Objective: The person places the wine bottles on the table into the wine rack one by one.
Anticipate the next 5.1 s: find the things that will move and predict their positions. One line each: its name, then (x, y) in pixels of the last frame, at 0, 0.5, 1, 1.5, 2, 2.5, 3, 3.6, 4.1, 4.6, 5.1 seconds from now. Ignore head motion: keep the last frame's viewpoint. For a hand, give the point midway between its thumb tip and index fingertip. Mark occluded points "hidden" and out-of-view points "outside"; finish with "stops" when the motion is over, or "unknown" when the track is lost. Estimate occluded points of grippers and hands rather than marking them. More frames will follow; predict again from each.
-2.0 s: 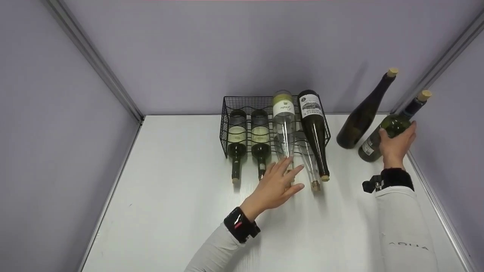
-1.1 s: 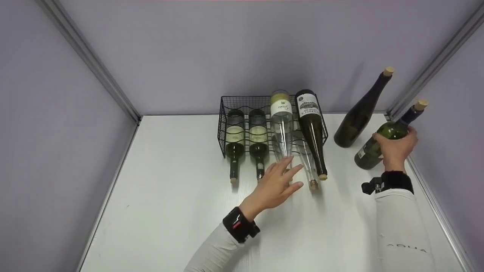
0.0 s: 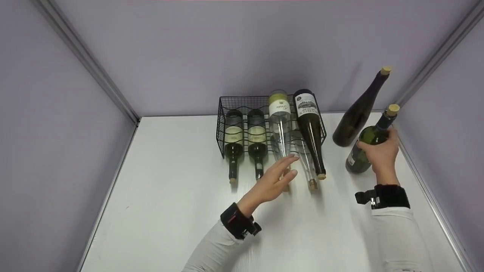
green wine bottle with cream and blue label: (368, 145) (352, 144) (340, 147) (345, 148) (349, 143) (340, 142) (332, 138) (309, 126) (284, 117) (263, 116) (256, 122)
left hand: (296, 164) (295, 160) (299, 156) (304, 148) (310, 161) (311, 166) (306, 167) (287, 156) (272, 150) (254, 148) (255, 152)
right hand: (369, 134) (351, 137) (336, 145) (329, 149) (328, 150) (317, 156) (315, 155) (306, 152) (290, 155) (284, 157) (284, 158)

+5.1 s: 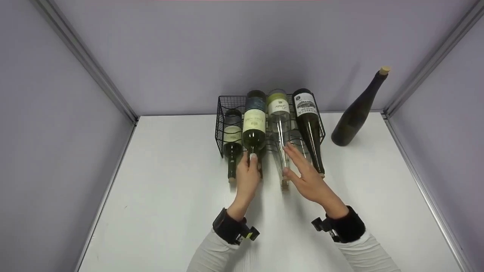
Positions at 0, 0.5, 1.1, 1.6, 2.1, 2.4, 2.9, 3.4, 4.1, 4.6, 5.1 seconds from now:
left hand: (254, 152) (258, 153) (256, 150) (254, 148) (254, 145) (254, 146) (256, 146) (255, 146) (253, 158) (239, 162) (231, 160)
right hand: (283, 158) (281, 159) (274, 158) (273, 158) (274, 159) (274, 159) (274, 160) (276, 160) (286, 163) (311, 154) (335, 144)

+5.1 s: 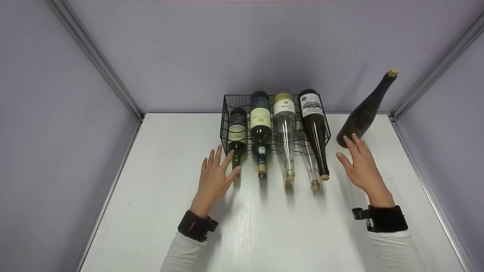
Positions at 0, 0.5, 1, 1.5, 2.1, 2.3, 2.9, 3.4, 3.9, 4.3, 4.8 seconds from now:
tall brown wine bottle with white and gold label: (363, 116) (363, 116) (363, 116) (363, 116) (361, 118) (362, 118) (360, 122) (363, 129) (359, 135) (352, 134) (347, 133)
left hand: (235, 159) (236, 160) (247, 160) (252, 160) (256, 161) (256, 161) (257, 160) (258, 160) (268, 153) (275, 151) (275, 150)
right hand: (340, 146) (358, 132) (367, 121) (376, 108) (372, 105) (370, 106) (369, 110) (370, 115) (357, 124) (347, 128) (339, 129)

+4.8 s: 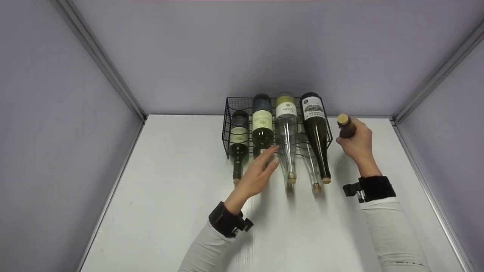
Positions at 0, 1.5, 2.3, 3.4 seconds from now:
tall brown wine bottle with white and gold label: (349, 137) (337, 133) (334, 132) (302, 120)
left hand: (277, 153) (296, 158) (301, 168) (280, 163)
right hand: (340, 132) (309, 148) (303, 153) (299, 150)

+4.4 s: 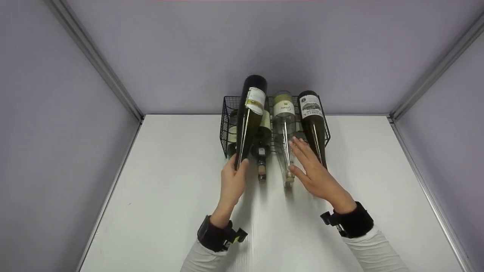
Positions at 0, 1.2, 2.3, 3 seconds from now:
tall brown wine bottle with white and gold label: (250, 113) (234, 125) stops
left hand: (244, 156) (237, 162) stops
right hand: (289, 154) (270, 156) (268, 158) (263, 160)

